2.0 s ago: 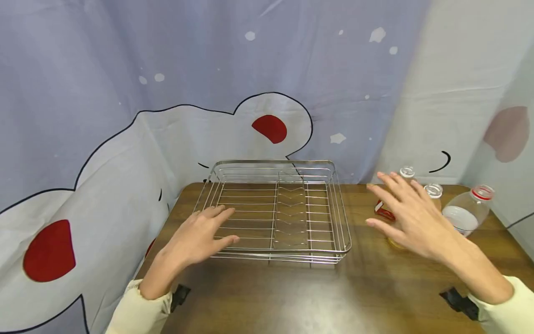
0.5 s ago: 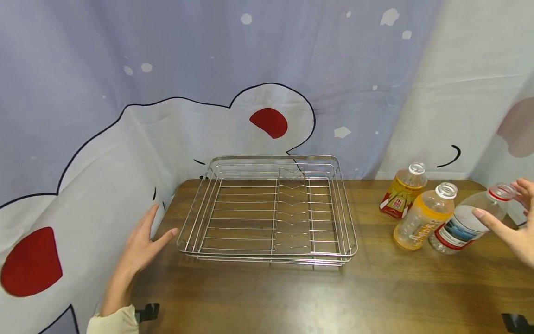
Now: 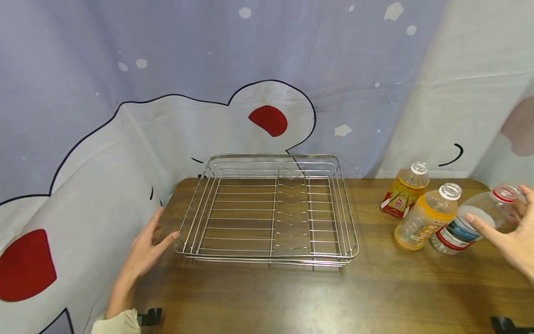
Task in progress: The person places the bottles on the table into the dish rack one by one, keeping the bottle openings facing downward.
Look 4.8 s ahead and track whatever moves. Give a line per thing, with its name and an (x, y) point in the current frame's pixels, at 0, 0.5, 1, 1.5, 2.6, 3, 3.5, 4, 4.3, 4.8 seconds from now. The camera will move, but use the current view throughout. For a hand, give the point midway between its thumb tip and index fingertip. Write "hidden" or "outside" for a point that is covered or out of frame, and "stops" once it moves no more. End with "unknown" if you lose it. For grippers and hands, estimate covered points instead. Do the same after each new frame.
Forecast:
clear water bottle with red and white label: (469, 224) (469, 224) (469, 224) (471, 220) (497, 206) (505, 187) (495, 178) (483, 167) (464, 163) (405, 162)
left hand: (170, 217) (183, 221) (188, 224) stops
right hand: (490, 199) (470, 208) (462, 218) (447, 227) (478, 212) (494, 195) unknown

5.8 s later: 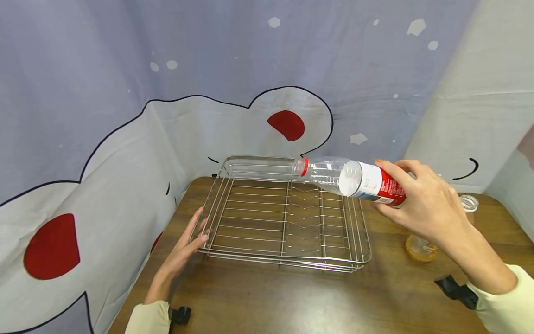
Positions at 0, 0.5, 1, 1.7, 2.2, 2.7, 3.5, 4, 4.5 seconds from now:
clear water bottle with red and white label: (358, 180) (340, 190) (328, 198) (321, 209) (317, 213) stops
left hand: (202, 220) (199, 215) (221, 199) (269, 200) (285, 207) (286, 217) (274, 212) stops
right hand: (373, 183) (358, 192) (346, 198) (338, 207) (334, 210) (332, 210) (345, 205) (355, 200) (355, 200)

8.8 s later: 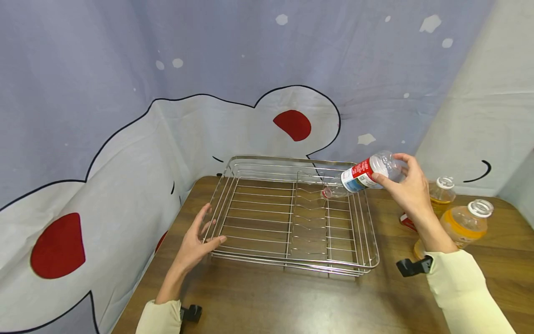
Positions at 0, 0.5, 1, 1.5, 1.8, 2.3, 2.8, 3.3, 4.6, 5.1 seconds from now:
clear bottle with orange label: (456, 228) (456, 228) (456, 228) (456, 228) (456, 228) (456, 228) (467, 241) (461, 238) (476, 230) (489, 218)
right hand: (381, 163) (395, 154) (471, 149) (502, 177) (490, 203) (466, 223) (458, 226) (442, 231) (441, 230) (449, 219)

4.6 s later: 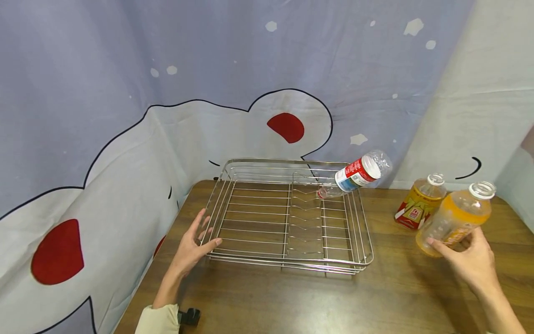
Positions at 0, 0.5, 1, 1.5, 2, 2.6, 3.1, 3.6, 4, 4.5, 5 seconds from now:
clear bottle with orange label: (453, 222) (461, 206) (455, 193) (429, 186) (413, 183) (397, 180) (379, 180) (364, 183) (351, 191) (341, 204) (334, 211)
right hand: (433, 226) (440, 214) (436, 208) (420, 201) (407, 196) (396, 193) (380, 189) (370, 192) (363, 198) (354, 206) (348, 210)

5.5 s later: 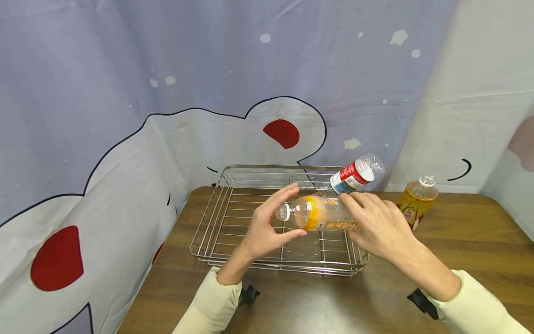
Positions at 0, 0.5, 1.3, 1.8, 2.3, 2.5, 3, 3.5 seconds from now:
clear bottle with orange label: (327, 213) (326, 216) (324, 215) (324, 215) (326, 217) (326, 218) (327, 216) (340, 203)
left hand: (299, 210) (303, 216) (292, 217) (290, 217) (292, 218) (292, 219) (287, 216) (264, 209)
right hand: (340, 212) (339, 214) (346, 214) (369, 206) (367, 207) (364, 207) (364, 205) (380, 194)

